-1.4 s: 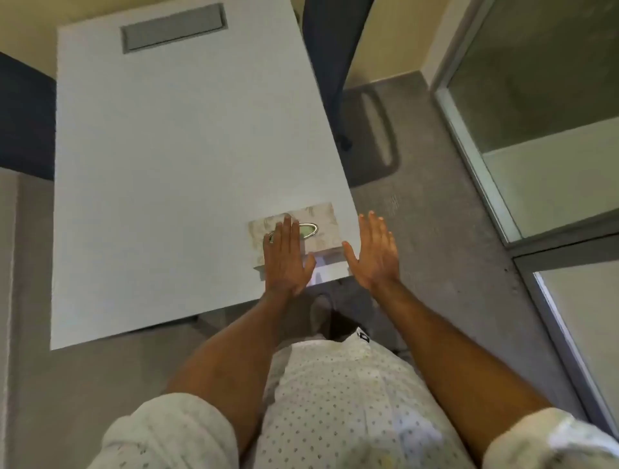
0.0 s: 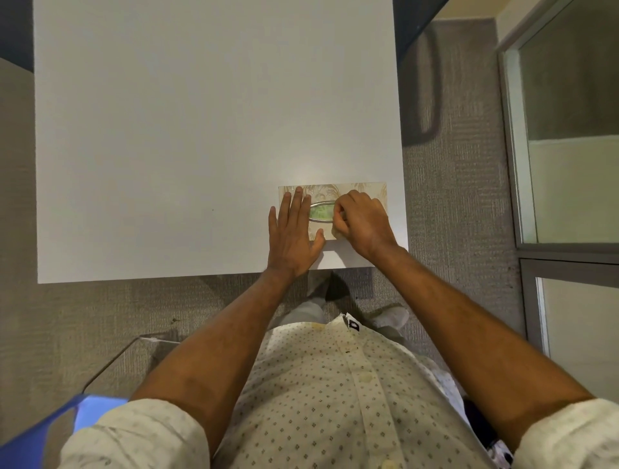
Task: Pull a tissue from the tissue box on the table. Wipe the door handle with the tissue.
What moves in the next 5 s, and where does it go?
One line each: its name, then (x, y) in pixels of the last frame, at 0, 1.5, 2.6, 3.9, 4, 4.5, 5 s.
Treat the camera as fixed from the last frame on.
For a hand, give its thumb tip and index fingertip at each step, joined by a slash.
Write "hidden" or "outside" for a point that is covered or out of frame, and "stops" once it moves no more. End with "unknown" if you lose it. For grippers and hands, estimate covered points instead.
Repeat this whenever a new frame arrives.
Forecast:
left hand: (319, 229)/(304, 198) outside outside outside outside outside outside
right hand: (340, 216)/(340, 215) outside outside outside outside outside outside

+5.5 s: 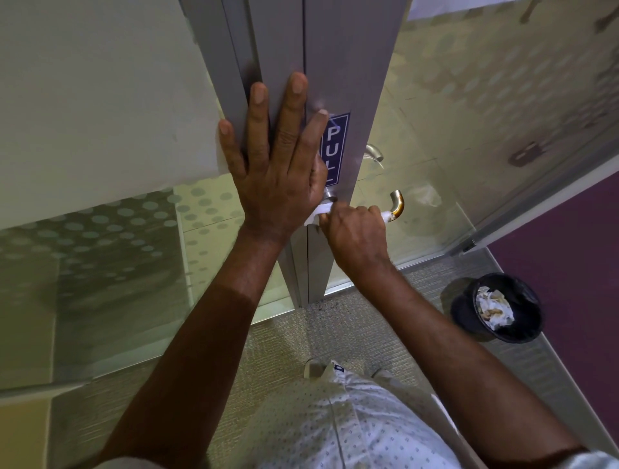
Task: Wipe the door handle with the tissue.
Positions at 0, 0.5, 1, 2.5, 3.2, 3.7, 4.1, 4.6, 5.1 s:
white tissue: (346, 215) (342, 219) (322, 212) (332, 227) (340, 232) (358, 219) (346, 231) (368, 219) (372, 228)
right hand: (335, 228)/(339, 228) (345, 227)/(344, 217) (337, 228)/(342, 230) (334, 227)/(357, 228) (349, 230)/(359, 222) (377, 224)/(362, 211) (347, 232)/(369, 223) (384, 215)/(374, 206) (370, 217)/(374, 211)

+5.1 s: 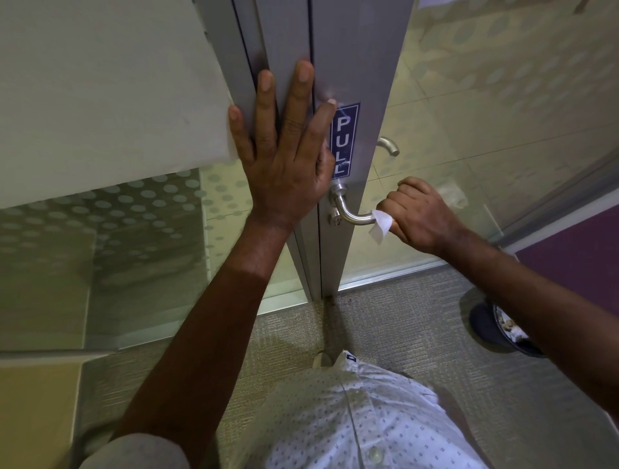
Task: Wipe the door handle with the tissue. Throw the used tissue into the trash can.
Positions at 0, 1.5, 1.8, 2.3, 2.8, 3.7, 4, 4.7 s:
white tissue: (383, 222) (394, 217) (396, 221) (398, 190) (403, 195) (415, 185) (459, 202) (597, 286)
left hand: (318, 125)/(322, 89) (319, 127)/(322, 89) (318, 128)/(322, 89) (316, 127)/(324, 91) (316, 129)/(323, 90) (319, 134)/(321, 103) (398, 167)/(407, 139) (552, 268)/(551, 260)
right hand: (381, 212)/(386, 206) (395, 205)/(400, 207) (393, 212)/(402, 204) (405, 188)/(391, 204) (418, 186)/(399, 188) (423, 179)/(406, 191) (460, 200)/(462, 190) (605, 288)/(618, 283)

